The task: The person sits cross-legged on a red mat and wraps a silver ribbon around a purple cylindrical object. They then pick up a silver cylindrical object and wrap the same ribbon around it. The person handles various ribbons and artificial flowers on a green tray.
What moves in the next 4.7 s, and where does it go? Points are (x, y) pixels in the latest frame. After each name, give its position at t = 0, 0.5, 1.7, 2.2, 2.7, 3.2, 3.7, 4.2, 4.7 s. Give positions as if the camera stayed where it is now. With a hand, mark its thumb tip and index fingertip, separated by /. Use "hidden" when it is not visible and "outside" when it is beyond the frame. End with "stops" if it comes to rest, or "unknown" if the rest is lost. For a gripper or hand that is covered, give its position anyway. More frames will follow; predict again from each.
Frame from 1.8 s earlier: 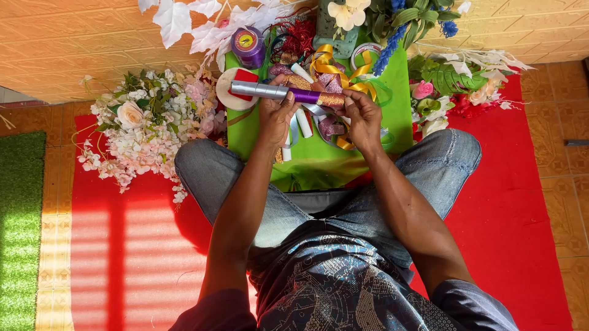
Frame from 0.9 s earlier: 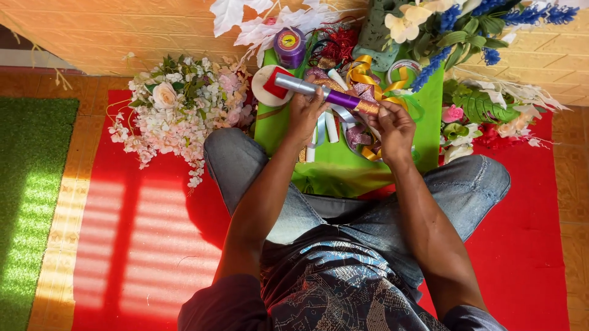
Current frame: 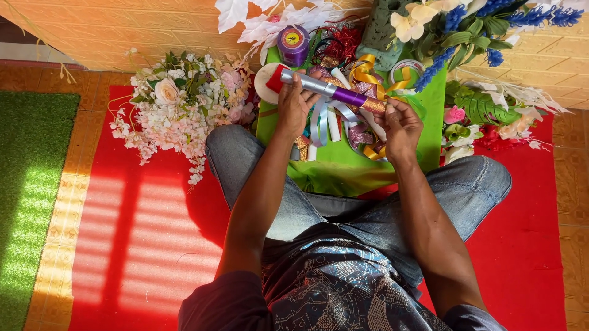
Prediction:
tube wrapped in silver, purple and copper ribbon: (335, 91) (342, 82) (298, 98) (304, 101) (308, 103) (308, 103) (307, 104) stops
gold satin ribbon: (379, 83) (379, 83) (379, 83) (387, 84) (429, 40) (436, 55) (393, 82) (395, 92) (397, 93)
left hand: (293, 75)/(303, 71) (351, 89)/(352, 65) (282, 62)/(294, 60) (291, 68)/(303, 64) (295, 69)/(307, 64) (295, 70)/(309, 65) (293, 70)/(307, 65) (293, 71)/(306, 65) (289, 72)/(302, 66)
right hand: (390, 107)/(390, 100) (401, 91)/(400, 85) (393, 106)/(388, 105) (396, 106)/(388, 101) (468, 26)/(465, 23) (530, 4)/(542, 15) (402, 78)/(396, 67) (393, 115)/(390, 120) (393, 141)/(392, 141)

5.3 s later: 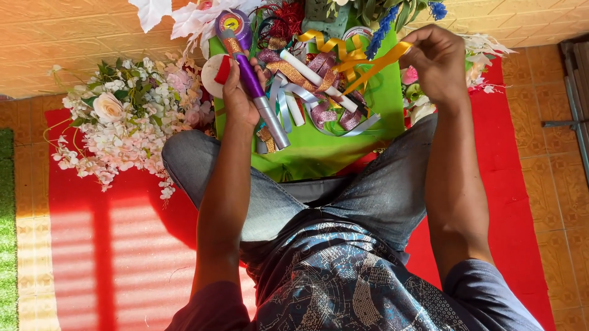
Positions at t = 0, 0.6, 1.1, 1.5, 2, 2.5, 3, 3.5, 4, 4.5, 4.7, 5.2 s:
tube wrapped in silver, purple and copper ribbon: (258, 94) (257, 93) (252, 92) (247, 91) (242, 90) (247, 88) (245, 88) (231, 85) (232, 87) (240, 89) (246, 91) (269, 104)
gold satin ribbon: (359, 64) (361, 64) (351, 68) (345, 66) stops
silver satin ribbon: (287, 90) (287, 90) (287, 90) (287, 90) (287, 90) (287, 90) (287, 90) (287, 90) (287, 90) (362, 33) (354, 40) (299, 72)
left hand: (234, 62)/(246, 53) (232, 61)/(245, 52) (227, 60)/(239, 51) (219, 58)/(233, 48) (216, 58)/(228, 48) (223, 58)/(231, 53) (220, 58)/(228, 52) (204, 59)/(212, 47) (204, 59)/(215, 49) (212, 58)/(227, 49) (223, 59)/(237, 52) (257, 64)/(276, 59)
right hand: (402, 48)/(403, 43) (412, 30)/(412, 26) (363, 80)/(361, 66) (345, 95)/(340, 91) (344, 95)/(339, 94) (344, 97)/(340, 95) (343, 97)/(339, 96) (337, 98)/(333, 97) (289, 135)/(275, 127) (384, 17)/outside (379, 20)/(385, 21) (320, 85)/(308, 78)

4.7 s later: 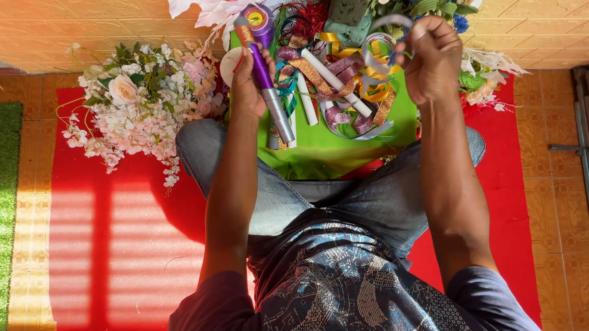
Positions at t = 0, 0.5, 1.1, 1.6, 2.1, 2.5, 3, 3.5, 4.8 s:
tube wrapped in silver, purple and copper ribbon: (266, 85) (288, 100) (284, 97) (248, 80) (199, 61) (212, 63) (216, 62) (271, 95) (269, 70)
silver satin ribbon: (377, 46) (319, 72) (323, 77) (313, 65) (331, 37) (358, 50) (388, 6) (388, 82) (325, 94)
left hand: (247, 52)/(260, 47) (281, 60)/(299, 57) (277, 65)/(289, 54) (216, 48)/(235, 31) (153, 36)/(171, 3) (170, 35)/(192, 5) (169, 28)/outside (275, 67)/(285, 50) (258, 29)/(255, 9)
right hand: (408, 28)/(414, 29) (342, 86)/(331, 78) (365, 92)/(358, 90) (370, 89)/(372, 76) (401, 27)/(393, 30) outside/(426, 7) outside/(559, 14) unknown

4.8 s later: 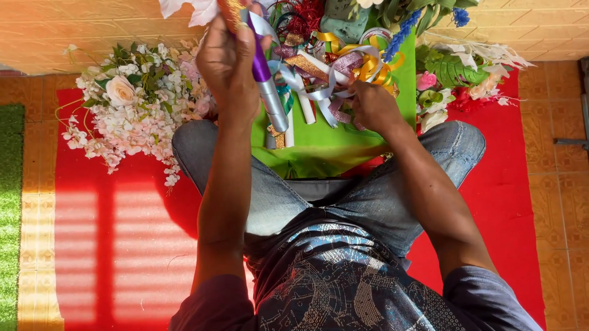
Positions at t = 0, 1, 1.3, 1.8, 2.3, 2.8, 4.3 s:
tube wrapped in silver, purple and copper ribbon: (260, 72) (258, 68) (272, 65) (321, 94) (314, 87) (313, 120) (315, 137)
silver satin ribbon: (322, 93) (328, 24) (349, 26) (348, 72) (341, 72) (331, 62) (340, 86)
left hand: (248, 30)/(245, 10) (251, 20)/outside (270, 15)/outside (326, 54)/(336, 53) (322, 53)/(326, 44) (325, 96)/(328, 86) (323, 110)/(328, 104)
right hand: (351, 102)/(352, 96) (446, 8)/(441, 22) (407, 34)/(403, 43) (354, 59)/(354, 66) (354, 75)/(354, 77) (346, 88)/(345, 82) (360, 93)/(357, 80)

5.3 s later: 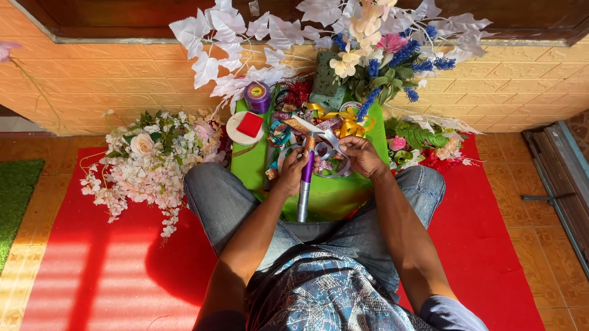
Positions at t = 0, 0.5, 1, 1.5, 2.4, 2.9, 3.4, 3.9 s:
tube wrapped in silver, purple and copper ribbon: (306, 177) (307, 174) (306, 173) (305, 170) (307, 177) (311, 166) (303, 173) (303, 174)
silver satin ribbon: (331, 142) (326, 149) (324, 147) (325, 143) (326, 143) (345, 134) (329, 141) (328, 144)
left hand: (309, 151)/(311, 149) (309, 149)/(308, 145) (307, 148)/(306, 142) (307, 148)/(303, 142) (311, 149)/(318, 146) (321, 133)/(320, 136) (312, 135)/(320, 144) (313, 138)/(320, 150)
right hand: (340, 148)/(338, 142) (335, 153)/(333, 147) (335, 152)/(333, 146) (336, 148)/(334, 142) (337, 147)/(335, 141) (352, 136)/(350, 130) (343, 144)/(341, 138) (340, 146)/(338, 141)

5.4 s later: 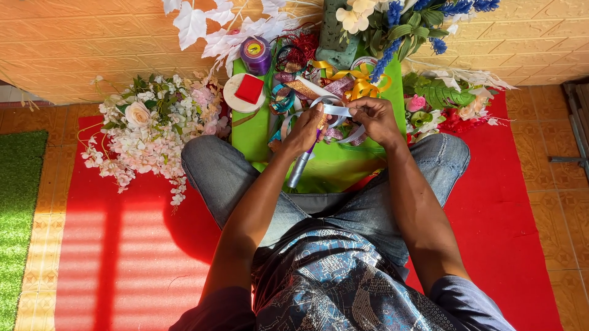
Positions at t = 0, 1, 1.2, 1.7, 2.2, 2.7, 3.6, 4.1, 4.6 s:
tube wrapped in silver, purple and copper ribbon: (307, 147) (310, 151) (314, 153) (313, 154) (315, 157) (317, 157) (321, 159) (320, 152) (321, 150)
left hand: (319, 106)/(331, 120) (319, 105)/(331, 123) (314, 105)/(334, 123) (319, 108)/(330, 126) (320, 110)/(335, 124) (319, 109)/(331, 120) (319, 106)/(333, 119) (334, 118)/(326, 111) (322, 110)/(326, 108)

